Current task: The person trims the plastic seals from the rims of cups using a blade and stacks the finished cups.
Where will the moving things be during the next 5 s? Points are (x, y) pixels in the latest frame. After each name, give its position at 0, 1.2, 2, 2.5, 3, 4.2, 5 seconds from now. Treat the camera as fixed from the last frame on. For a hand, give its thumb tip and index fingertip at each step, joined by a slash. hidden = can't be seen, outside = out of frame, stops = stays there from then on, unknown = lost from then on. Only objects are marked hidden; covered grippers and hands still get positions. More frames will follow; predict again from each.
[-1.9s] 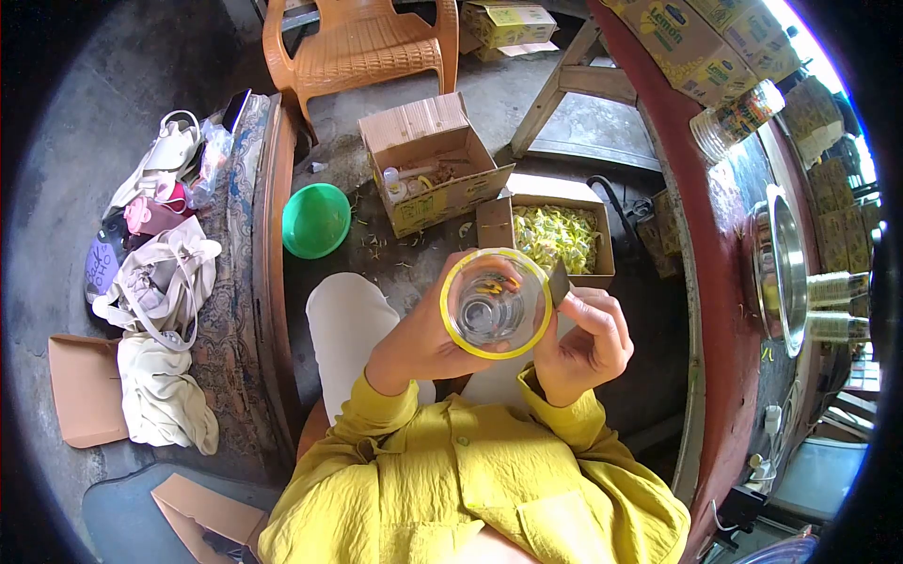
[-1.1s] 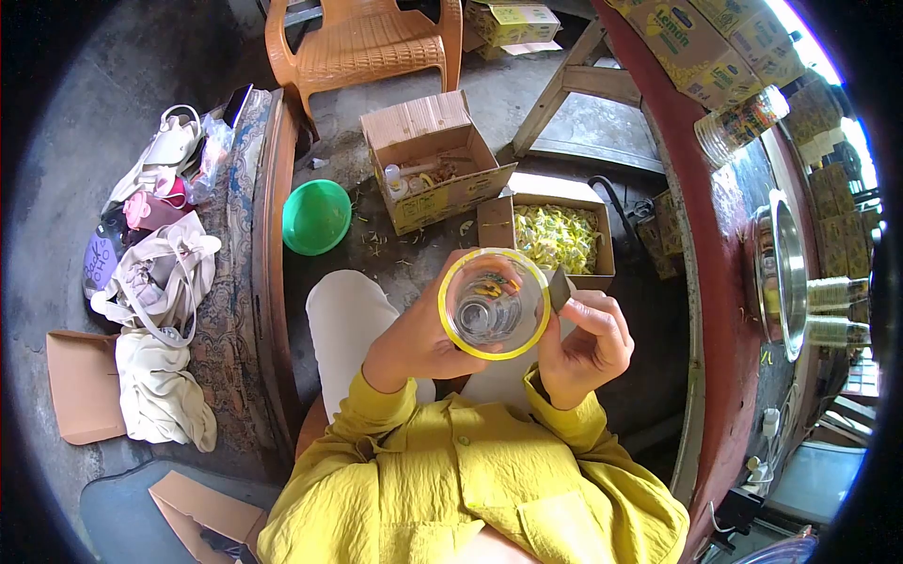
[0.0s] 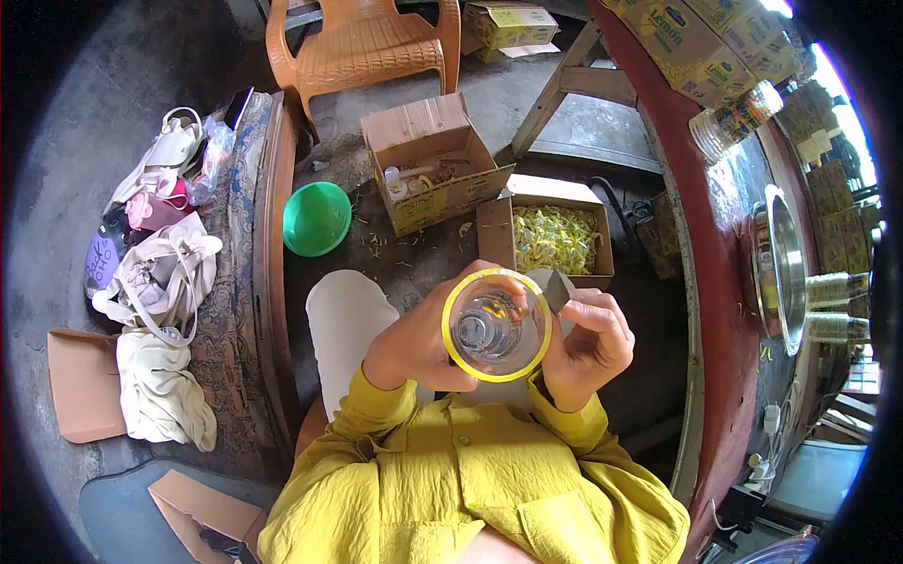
clear printed plastic cup with yellow rim: (494, 326) (499, 334) (485, 281) (455, 276) (457, 274) (434, 255) (432, 261)
flat metal blade: (556, 293) (560, 293) (591, 203) (594, 187) hidden (533, 236) (529, 274)
left hand: (494, 376)/(520, 296) (509, 389)/(522, 289) (487, 321)/(499, 247) (462, 315)/(461, 247) (464, 314)/(463, 243) (474, 289)/(431, 214) (477, 299)/(410, 217)
right hand: (543, 307)/(560, 304) (551, 303)/(568, 299) (590, 208)/(594, 200) (600, 211)/(589, 180) (597, 214)/(587, 202) (527, 251)/(544, 231) (511, 291)/(537, 274)

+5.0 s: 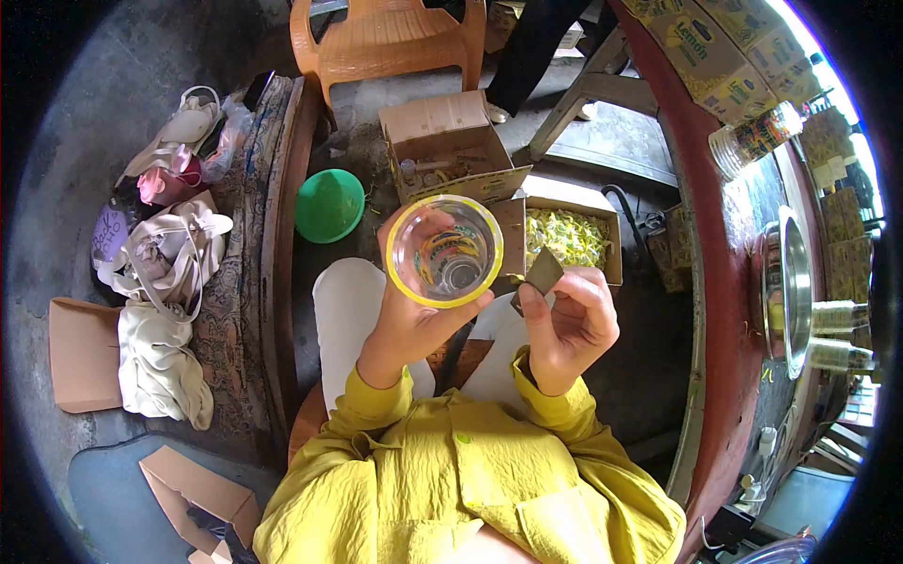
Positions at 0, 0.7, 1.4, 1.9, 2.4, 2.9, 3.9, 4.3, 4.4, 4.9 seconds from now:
clear printed plastic cup with yellow rim: (446, 254) (440, 261) (485, 281) (534, 273) (705, 145) (633, 178) (692, 95) (802, 94) (807, 88) (768, 123)
flat metal blade: (542, 275) (581, 243) (589, 213) (553, 270) (581, 289) (589, 301) (587, 293) stops
left hand: (488, 296)/(427, 208) (484, 299)/(424, 217) (509, 315)/(463, 228) (562, 322)/(532, 221) (721, 195)/(706, 119) (619, 190)/(635, 156) (707, 109)/(695, 50) unknown
right hand: (523, 291)/(550, 275) (571, 249)/(593, 237) (584, 220)/(593, 208) (551, 273)/(555, 253) (586, 291)/(590, 269) (593, 301)/(598, 279) (590, 298)/(591, 268) stops

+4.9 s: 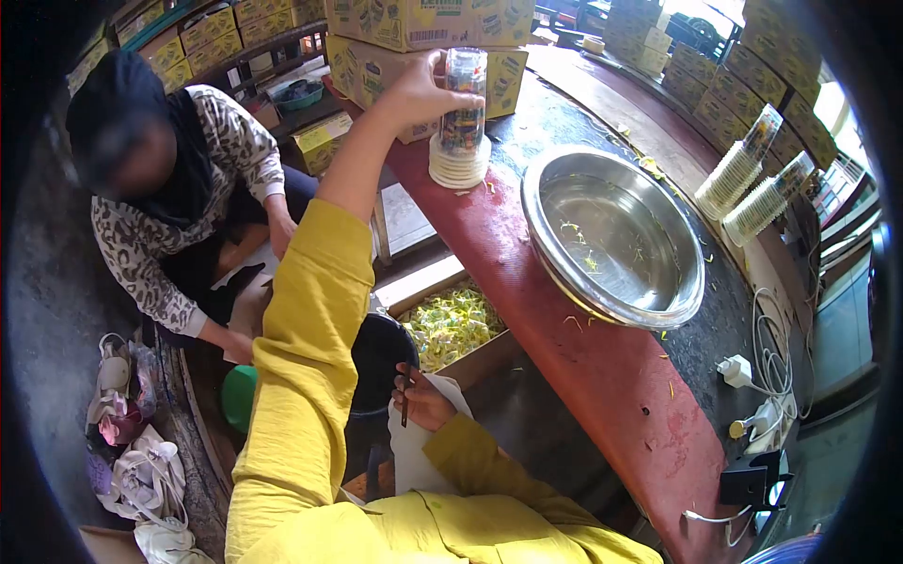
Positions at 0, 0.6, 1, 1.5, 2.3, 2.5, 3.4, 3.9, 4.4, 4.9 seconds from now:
flat metal blade: (406, 395) (406, 390) (395, 394) (401, 400) (393, 402) (388, 412) (391, 410) (405, 405) (389, 409) (398, 365)
black bucket: (377, 364) (377, 364) (377, 364) (377, 364) (326, 372) (314, 372) (279, 397) stops
open cardboard carton for sealed cups: (254, 303) (254, 303) (254, 303) (254, 303) (254, 303) (254, 303) (254, 303) (254, 303) (254, 303) (293, 305)
left hand: (481, 102)/(461, 66) (294, 398)/(301, 248) outside outside (307, 361)/(281, 346) (308, 375)/(280, 362) (289, 352)/(263, 316) (316, 407)/(306, 379) (323, 364)/(314, 351) (340, 324)/(326, 325)
right hand: (409, 394)/(398, 365) (408, 393)/(398, 364) (397, 395)/(387, 369) (403, 401)/(392, 372) (402, 407)/(390, 373) (392, 408)/(380, 375) (394, 412)/(384, 379) (409, 405)/(398, 374) (391, 403)/(383, 370) (399, 361)/(397, 336)

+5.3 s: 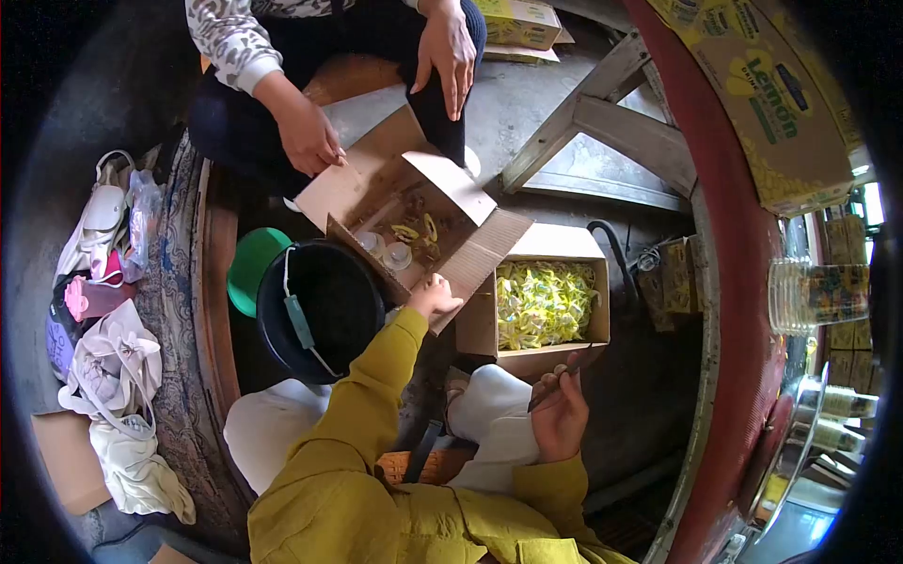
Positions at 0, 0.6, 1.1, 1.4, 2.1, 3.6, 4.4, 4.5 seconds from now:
flat metal blade: (557, 385) (554, 380) (552, 380) (544, 391) (517, 411) (263, 388) (254, 380) (265, 372)
black bucket: (322, 310) (322, 310) (322, 310) (322, 310) (322, 310) (303, 325) (290, 335) (289, 355)
open cardboard carton for sealed cups: (409, 226) (398, 199) stops
plastic cup with yellow lemon seal: (398, 255) (396, 239) (412, 234) (418, 308) outside (132, 439) (120, 437) (121, 441)
left hand: (462, 300)/(444, 281) (405, 247)/(396, 238) (420, 220)/(413, 214) (432, 216)/(411, 199) (268, 438)/(266, 374) (153, 381)/(155, 365) (142, 400)/(141, 379) (154, 381)/(152, 362)
right hand: (566, 378)/(573, 355) (563, 377)/(573, 355) (557, 380)/(566, 357) (549, 395)/(560, 374) (519, 416)/(531, 394) (263, 395)/(266, 336) (256, 388)/(280, 335) (262, 382)/(277, 336)

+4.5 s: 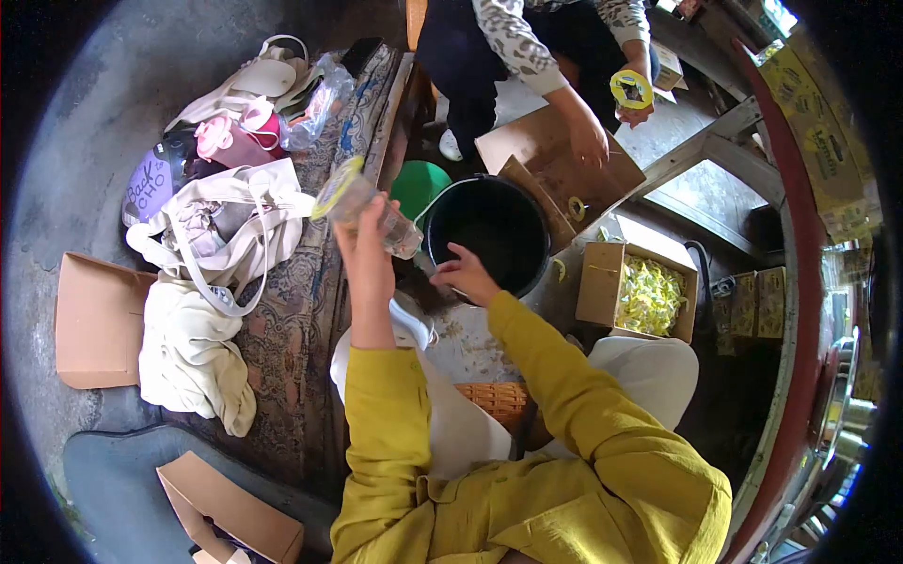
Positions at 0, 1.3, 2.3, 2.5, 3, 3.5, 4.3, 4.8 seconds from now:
flat metal blade: (435, 272) (538, 194) (548, 223) (534, 212) (519, 213) (517, 217) (516, 214) (610, 245)
plastic cup with yellow lemon seal: (367, 210) (523, 197) (507, 196) (502, 210) (510, 219) (509, 220) (501, 218) (502, 219)
left hand: (381, 202)/(367, 192) (545, 220)/(527, 179) (518, 219)/(501, 176) (514, 242)/(508, 191) (513, 254)/(517, 202) (513, 254)/(515, 202) (502, 249)/(502, 201) (505, 245)/(503, 201)
right hand: (435, 278)/(455, 242) (551, 209)/(542, 187) (567, 237)/(553, 220) (563, 228)/(546, 215) (544, 222)/(520, 214) (540, 224)/(515, 217) (545, 216)/(524, 213) (622, 260)/(614, 240)

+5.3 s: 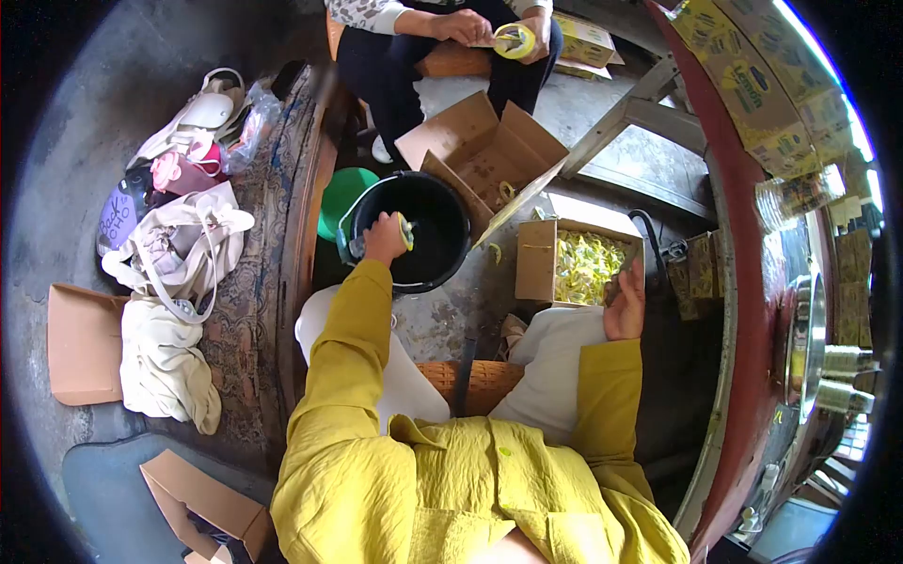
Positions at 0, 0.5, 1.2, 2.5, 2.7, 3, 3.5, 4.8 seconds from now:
flat metal blade: (617, 282) (616, 265) (620, 265) (617, 267) (619, 271) (619, 272) (619, 271) (531, 168)
plastic cup with yellow lemon seal: (399, 231) (406, 247) (391, 237) (402, 260) (399, 248) (392, 263) (406, 241) (442, 242)
left hand: (403, 240)/(398, 223) (402, 248)/(401, 234) (395, 241)/(384, 222) (395, 263)/(390, 254) (381, 267)/(376, 259) (382, 265)/(380, 261) (402, 269)/(398, 254) (436, 252)/(428, 211)
right hand: (623, 276)/(631, 259) (615, 270)/(624, 253) (622, 269)/(626, 251) (621, 268)/(625, 250) (623, 271)/(627, 252) (620, 273)/(626, 254) (621, 272)/(625, 253) (528, 189)/(544, 165)

